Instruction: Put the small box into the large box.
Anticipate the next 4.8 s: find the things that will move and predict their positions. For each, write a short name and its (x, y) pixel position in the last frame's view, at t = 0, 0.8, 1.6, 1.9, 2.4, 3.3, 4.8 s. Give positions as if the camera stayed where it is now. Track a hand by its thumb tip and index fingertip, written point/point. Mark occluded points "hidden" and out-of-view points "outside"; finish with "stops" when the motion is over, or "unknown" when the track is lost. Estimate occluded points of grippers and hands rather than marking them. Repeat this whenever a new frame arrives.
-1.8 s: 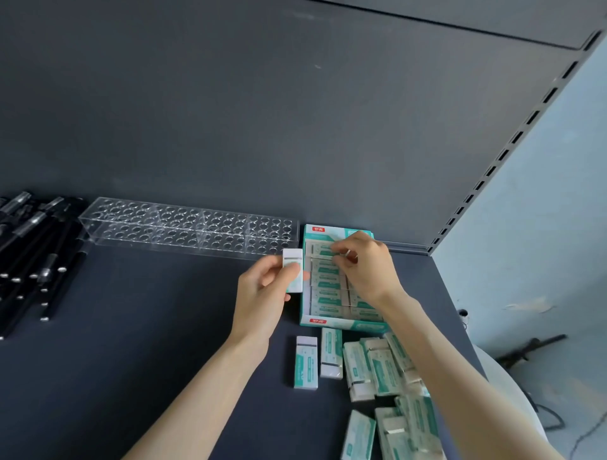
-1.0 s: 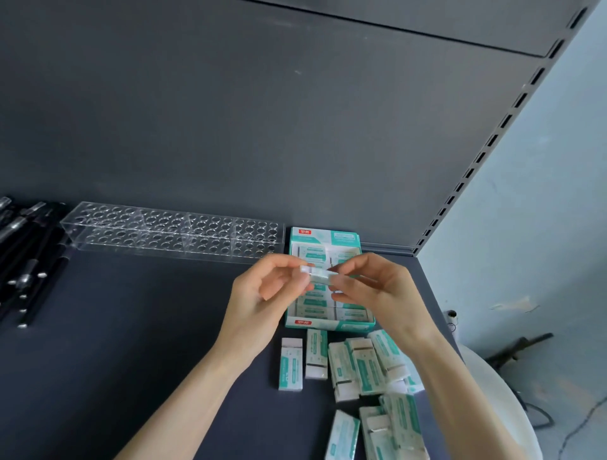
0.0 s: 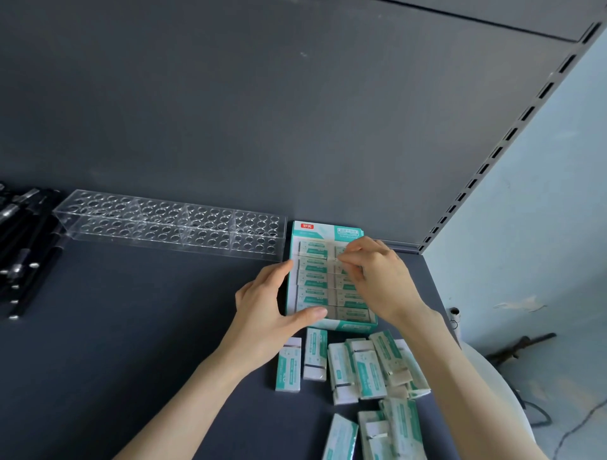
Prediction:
small white and teal box: (289, 365) (289, 365) (330, 354) (312, 330) (270, 280) (265, 274) (349, 267)
small white and teal box: (390, 358) (390, 358) (386, 349) (391, 331) (326, 283) (313, 262) (313, 263)
left hand: (324, 305)/(293, 251) (307, 359)/(287, 318) (342, 358)/(342, 338) (341, 334)/(326, 327) (306, 285)/(309, 288) (268, 259)/(267, 245) (323, 315)/(301, 259)
right hand: (351, 257)/(339, 259) (354, 374)/(364, 334) (377, 355)/(388, 350) (393, 323)/(399, 317) (336, 296)/(342, 272) (324, 264)/(316, 261) (354, 268)/(348, 261)

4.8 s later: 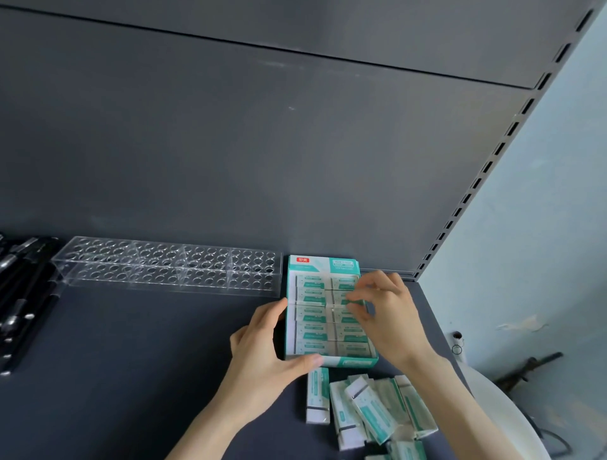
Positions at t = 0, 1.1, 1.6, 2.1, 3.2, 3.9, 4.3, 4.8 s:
small white and teal box: hidden outside outside (348, 456) (267, 310) (310, 322) (352, 311) (350, 311)
small white and teal box: (409, 451) (399, 452) (402, 448) (399, 409) (312, 311) stops
left hand: (323, 352)/(299, 296) outside outside outside/(365, 453) (266, 308)/(276, 308) (291, 316)/(306, 306) (314, 348)/(288, 290) (317, 349)/(296, 293)
right hand: (352, 300)/(346, 292) outside outside (417, 446)/(430, 406) (322, 315)/(315, 311) (323, 314)/(316, 310) (362, 318)/(357, 310) (353, 315)/(345, 307)

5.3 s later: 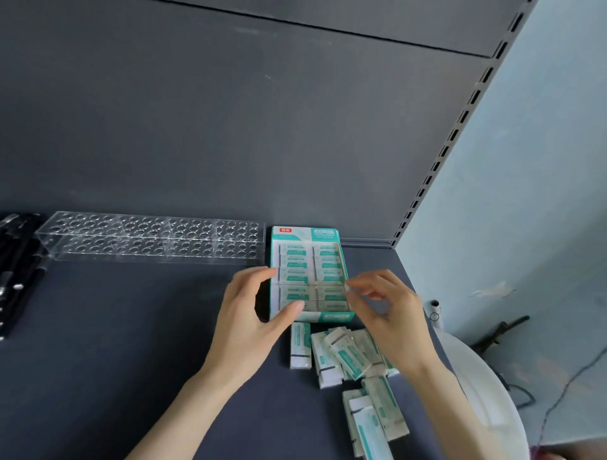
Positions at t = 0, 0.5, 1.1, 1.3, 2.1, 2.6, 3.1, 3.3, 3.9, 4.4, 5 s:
small white and teal box: (369, 429) (365, 427) (350, 427) (336, 396) (257, 279) (255, 283) (281, 279) (297, 285) (331, 287) stops
small white and teal box: (383, 403) (380, 400) (406, 400) (397, 376) (314, 281) (297, 292) stops
small white and teal box: (301, 345) (301, 345) (301, 345) (301, 345) (301, 345) (301, 345) (301, 345) (301, 345) (301, 345) (301, 345) (280, 352)
left hand: (298, 303)/(280, 265) (409, 458)/(363, 431) (364, 450)/(374, 451) (354, 417)/(352, 411) (285, 280)/(282, 275) (257, 272)/(261, 287) (276, 279)/(270, 268) (291, 290)/(284, 277) (299, 306)/(275, 260) (295, 314)/(276, 306) (290, 344)/(277, 327)
right hand: (349, 293)/(343, 284) (385, 410)/(396, 408) (414, 408)/(414, 401) (407, 394)/(420, 386) (323, 289)/(326, 274) (299, 295)/(303, 289) (299, 282)/(293, 279) (310, 288)/(307, 286) (342, 295)/(333, 292) (336, 320)/(338, 313) (333, 358)/(337, 344)

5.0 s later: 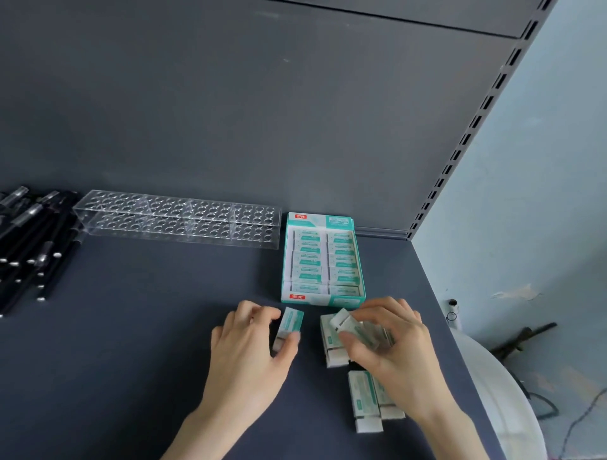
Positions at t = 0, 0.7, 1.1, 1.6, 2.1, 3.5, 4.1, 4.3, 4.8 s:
small white and teal box: (288, 328) (282, 265) (265, 258) (274, 253) (329, 268) (346, 289) stops
small white and teal box: (353, 329) (327, 274) (312, 277) (306, 286) stops
small white and teal box: (364, 401) (364, 401) (364, 401) (364, 401) (364, 401) (364, 401) (346, 399) (345, 415) (316, 332)
small white and teal box: (387, 398) (387, 398) (387, 398) (387, 398) (387, 398) (383, 386) (399, 394) (411, 400) (361, 312)
left hand: (298, 321)/(287, 305) (295, 267)/(295, 273) (281, 254)/(275, 258) (276, 252)/(279, 237) (296, 266)/(295, 245) (375, 399)/(349, 390) (360, 417)/(347, 398) (347, 425)/(358, 413) (348, 326)/(343, 327)
right hand: (339, 335)/(344, 324) (327, 284)/(333, 266) (319, 284)/(321, 266) (312, 288)/(307, 291) (339, 280)/(341, 260) (388, 377)/(396, 369) (393, 402)/(393, 362) (402, 411)/(410, 391) (359, 306)/(378, 306)

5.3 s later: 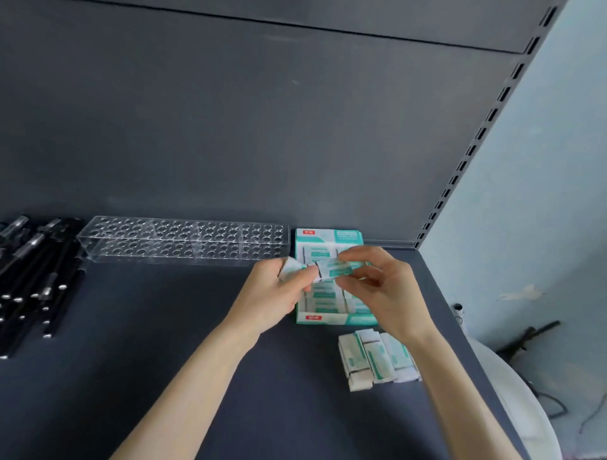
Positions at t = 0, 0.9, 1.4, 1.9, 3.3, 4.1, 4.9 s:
small white and teal box: (292, 269) (289, 259) (352, 253) stops
small white and teal box: (337, 267) (318, 250) stops
small white and teal box: (355, 359) (355, 359) (355, 359) (355, 359) (357, 355) (342, 315) (268, 265)
small white and teal box: (416, 351) (416, 351) (416, 351) (416, 351) (417, 353) (408, 307) (319, 259)
left hand: (314, 265)/(309, 285) (288, 257)/(288, 249) (328, 293)/(304, 244) (335, 308)/(301, 253) (373, 374)/(366, 333) (365, 310)/(362, 300) (270, 263)/(275, 260)
right hand: (337, 280)/(339, 261) (323, 244)/(318, 241) (361, 261)/(360, 251) (355, 252)/(350, 247) (407, 352)/(409, 325) (392, 316)/(404, 308) (327, 263)/(325, 252)

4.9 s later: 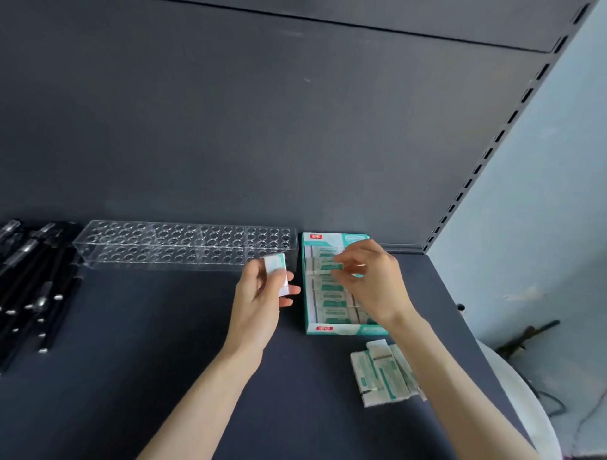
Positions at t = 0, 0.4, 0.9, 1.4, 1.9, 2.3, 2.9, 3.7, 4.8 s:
small white and teal box: (276, 273) (294, 276) (332, 277) (332, 296) (364, 276) (360, 268) (364, 268) (383, 283) hidden
small white and teal box: (388, 372) (388, 372) (388, 372) (388, 372) (388, 372) (388, 372) (388, 372) (387, 370) (335, 337)
small white and teal box: (407, 370) (407, 370) (407, 370) (407, 370) (407, 370) (407, 370) (407, 370) (409, 365) (373, 297)
left hand: (279, 271)/(283, 268) (294, 274)/(299, 264) (319, 284)/(318, 276) (328, 303)/(333, 271) (334, 307)/(307, 268) (348, 323)/(320, 262) (345, 321)/(313, 262) (397, 377)/(364, 340) (362, 310)/(364, 322)
right hand: (336, 270)/(334, 259) (333, 269)/(329, 261) (348, 282)/(345, 273) (349, 283)/(342, 273) (367, 288)/(360, 274) (375, 274)/(363, 268) (366, 269)/(357, 263) (411, 373)/(406, 352) (377, 302)/(381, 291)

